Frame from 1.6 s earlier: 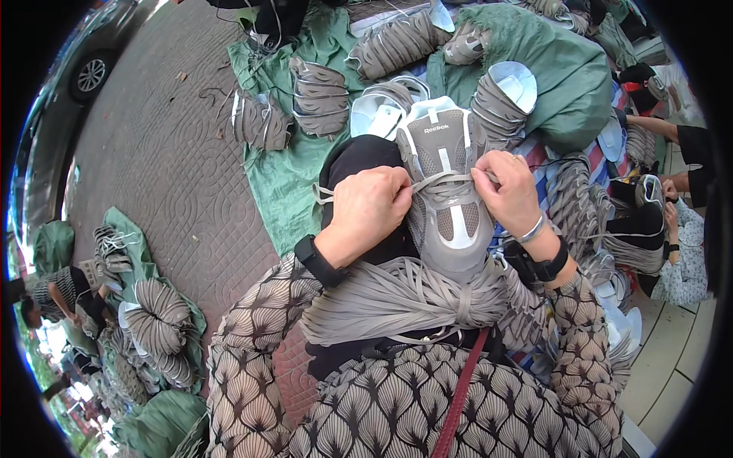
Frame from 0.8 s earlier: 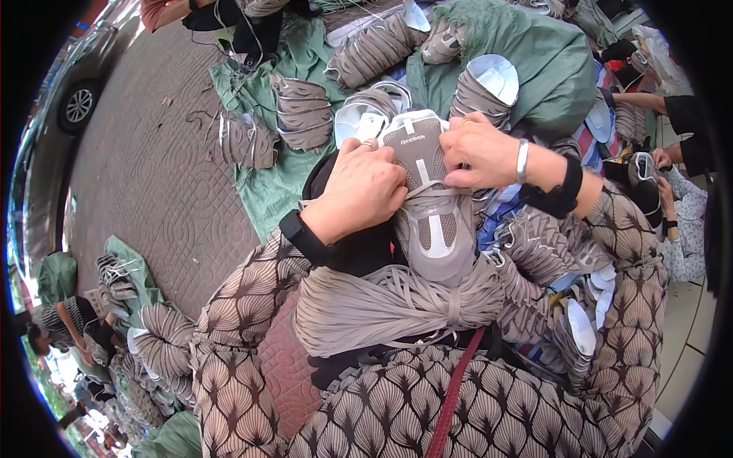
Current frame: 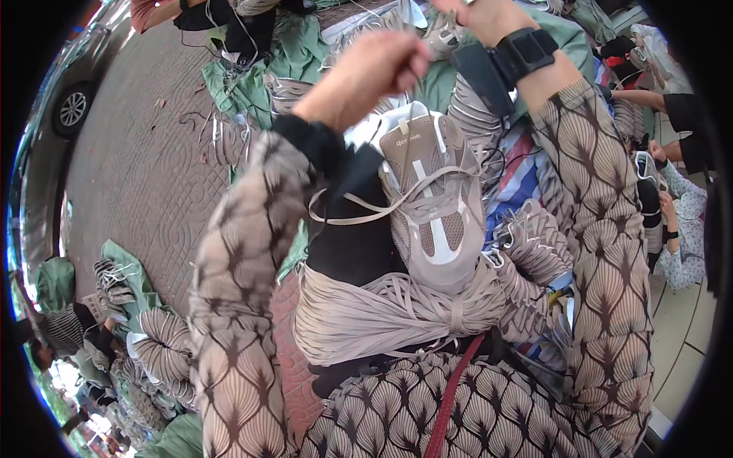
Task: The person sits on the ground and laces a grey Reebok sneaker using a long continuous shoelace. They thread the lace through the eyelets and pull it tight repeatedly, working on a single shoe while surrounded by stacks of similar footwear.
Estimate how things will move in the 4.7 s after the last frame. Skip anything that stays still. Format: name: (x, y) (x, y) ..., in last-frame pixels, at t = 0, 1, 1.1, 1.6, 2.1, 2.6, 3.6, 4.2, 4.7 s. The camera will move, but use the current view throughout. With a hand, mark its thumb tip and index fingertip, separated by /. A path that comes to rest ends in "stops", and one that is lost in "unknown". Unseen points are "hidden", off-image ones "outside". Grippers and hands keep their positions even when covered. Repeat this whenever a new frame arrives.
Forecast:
grey Reebok sneaker upper: (431, 202) (434, 203) (434, 203) (437, 209) (453, 214) (443, 209) (436, 205) (441, 200) (437, 189)
grey shoelace: (424, 187) (430, 189) (429, 188) (441, 185) (440, 123) (444, 136) (434, 188) (436, 175) (436, 180)
left hand: (396, 29)/(412, 41) (390, 192)/(386, 183) (394, 193)/(390, 181) (447, 182)/(430, 176) (437, 192)/(446, 178) (412, 202)/(440, 187) (409, 175)/(405, 153) (436, 207)/(425, 205) (441, 230)/(465, 213)
right hand: outside outside outside outside/(448, 3) (463, 0)/(451, 13) outside outside (430, 6)/(424, 25) (452, 28)/(440, 43)

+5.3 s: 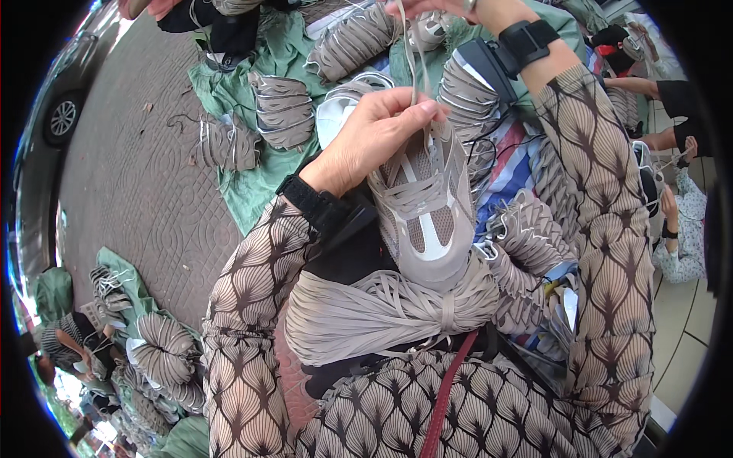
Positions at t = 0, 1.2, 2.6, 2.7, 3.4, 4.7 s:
left hand: (431, 112)/(438, 122) (429, 202)/(423, 201) (416, 195)/(424, 177) (412, 191)/(417, 174) (402, 129)/(422, 107) (113, 337)/(121, 347)
right hand: outside (423, 158)/(436, 150) (418, 144)/(424, 140) (416, 142)/(421, 138) (596, 53)/(581, 49) (640, 185)/(639, 195)

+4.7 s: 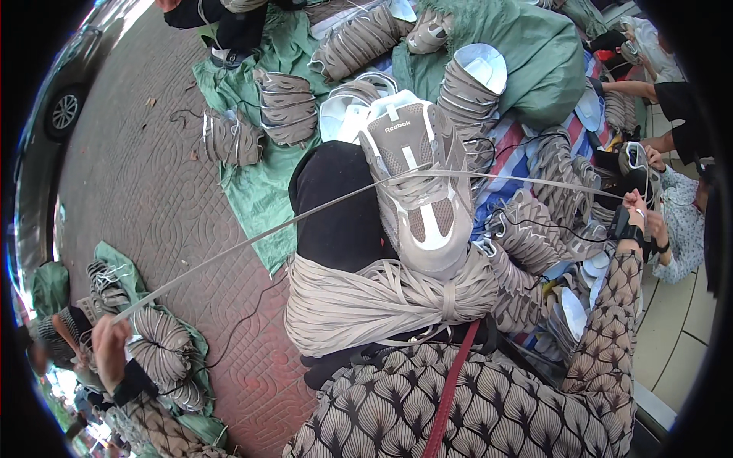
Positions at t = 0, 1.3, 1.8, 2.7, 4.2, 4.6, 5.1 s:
grey shoelace: (419, 177) (413, 176) (412, 176) (416, 175) (409, 166) (411, 167) (416, 173)
left hand: (109, 325)/(118, 336) (358, 163)/(362, 142) (376, 181)/(369, 187) (381, 183)/(379, 161) (373, 59)/(364, 59) outside (365, 81)/(360, 79)
right hand: (637, 185)/(636, 194) (445, 155)/(453, 156) (449, 157)/(456, 157) (458, 154)/(439, 125) (373, 56)/(367, 69) outside outside/(404, 11)

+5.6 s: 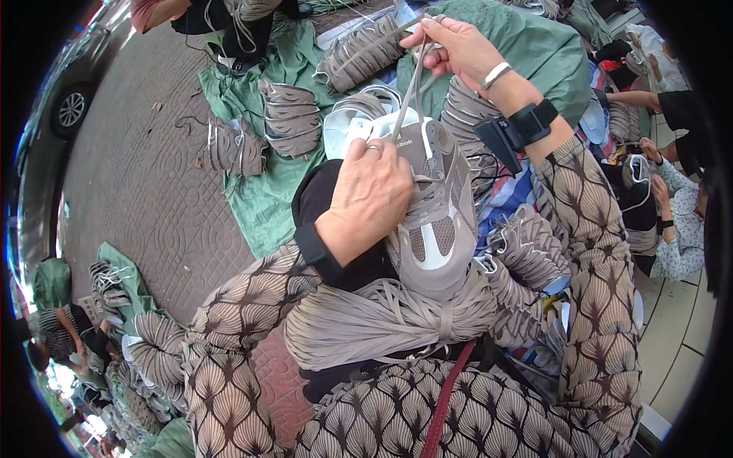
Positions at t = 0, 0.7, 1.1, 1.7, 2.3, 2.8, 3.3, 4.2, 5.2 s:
grey shoelace: (421, 179) (416, 193) (413, 193) (418, 193) (417, 190) (411, 190) (416, 190) (401, 178) (409, 196)
left hand: (398, 182)/(390, 175) (395, 209)/(393, 199) (390, 198)/(385, 191) (390, 200)/(396, 183) (404, 146)/(394, 120) (357, 44)/(382, 67) (432, 145)/(432, 154) (282, 184)/(285, 165) (388, 181)/(379, 177)
right hand: (422, 24)/(415, 41) (425, 32)/(413, 47) (418, 37)/(406, 53) (436, 22)/(426, 33) (402, 15)/(408, 35) (427, 67)/(432, 84) outside (460, 152)/(467, 174) (437, 188)/(414, 182)

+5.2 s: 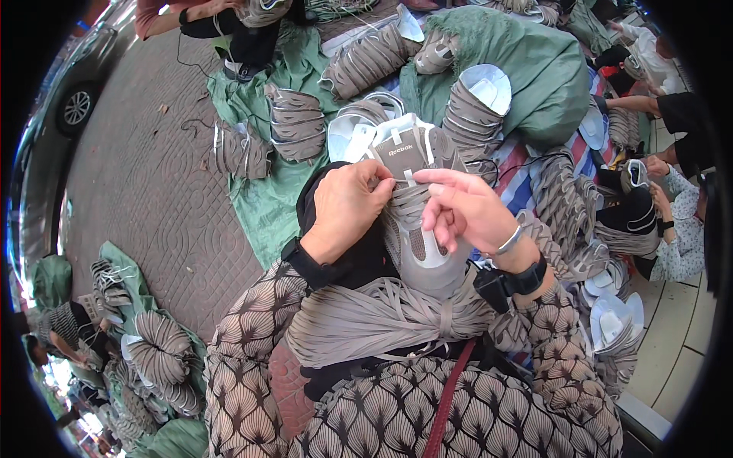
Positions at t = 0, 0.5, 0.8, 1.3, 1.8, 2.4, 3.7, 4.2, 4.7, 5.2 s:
grey shoelace: (410, 197) (410, 192) (412, 194) (411, 196) (410, 178) (419, 189) (414, 184) (413, 196) (418, 195) (419, 196)
left hand: (390, 182)/(382, 178) (392, 172)/(390, 176) (393, 177)/(389, 181) (405, 175)/(400, 178) (389, 120)/(410, 99) (373, 146)/(367, 142) (319, 173)/(323, 163) (396, 190)/(387, 184) (397, 192)/(386, 183) (398, 184)/(390, 179)
right hand: (437, 188)/(415, 183) (437, 180)/(421, 174) (432, 184)/(420, 173) (420, 178)/(421, 166) (553, 192)/(551, 179) (552, 237)/(548, 233) (499, 163)/(494, 158) (414, 168)/(415, 186) (428, 169)/(427, 159) (433, 174)/(435, 167)

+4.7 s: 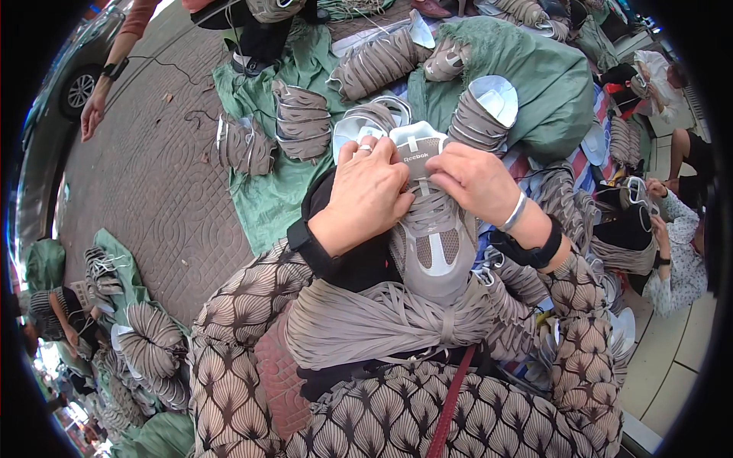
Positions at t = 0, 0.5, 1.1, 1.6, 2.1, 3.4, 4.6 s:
left hand: (406, 197)/(395, 188) (406, 190)/(399, 185) (409, 185)/(403, 180) (405, 182)/(403, 177) (178, 239)/(175, 241) (288, 174)/(297, 173) (396, 195)/(383, 204)
right hand: (438, 177)/(437, 168) (442, 182)/(444, 176) (439, 174)/(442, 173) (425, 174)/(426, 164) (474, 213)/(476, 206) (516, 175)/(510, 169) (468, 183)/(474, 181)

